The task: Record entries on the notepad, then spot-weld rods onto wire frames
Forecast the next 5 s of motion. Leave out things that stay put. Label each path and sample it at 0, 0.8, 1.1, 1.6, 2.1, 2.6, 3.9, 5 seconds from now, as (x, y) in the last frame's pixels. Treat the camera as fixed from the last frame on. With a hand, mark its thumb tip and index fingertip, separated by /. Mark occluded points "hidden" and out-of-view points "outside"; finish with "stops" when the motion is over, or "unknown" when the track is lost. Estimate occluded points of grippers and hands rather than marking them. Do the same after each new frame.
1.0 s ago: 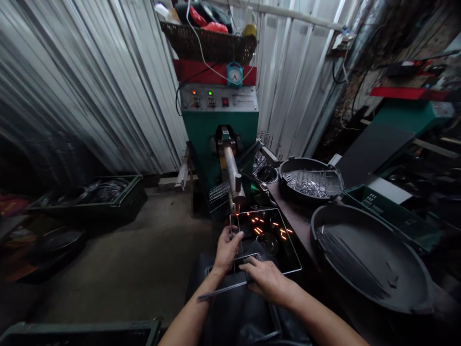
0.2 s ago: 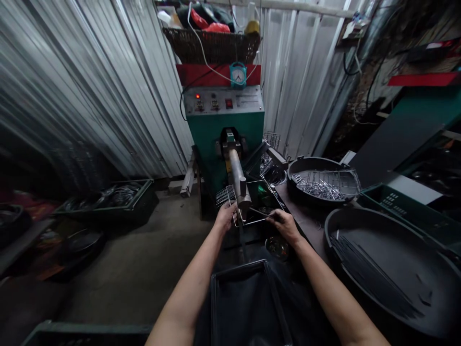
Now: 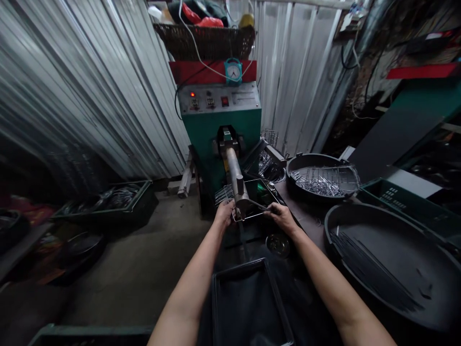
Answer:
rectangular wire frame: (249, 200) (254, 200) (245, 206) (244, 254) (249, 266) (250, 259) (236, 205) hidden
bunch of thin metal rods: (263, 208) (305, 249) (299, 244) (292, 257) (242, 311) (243, 302) (255, 216) (300, 244)
left hand: (239, 198)/(235, 202) (240, 196)/(235, 200) (232, 206)/(229, 208) (224, 249)/(224, 245) (227, 261)/(229, 258) (228, 256)/(230, 253) (223, 202)/(221, 202) unknown
right hand: (265, 213)/(267, 213) (302, 249)/(299, 244) (295, 252)/(291, 248) (288, 261)/(283, 250) (263, 314)/(248, 285) (261, 305)/(249, 281) (257, 217)/(259, 216) (293, 254)/(291, 250)

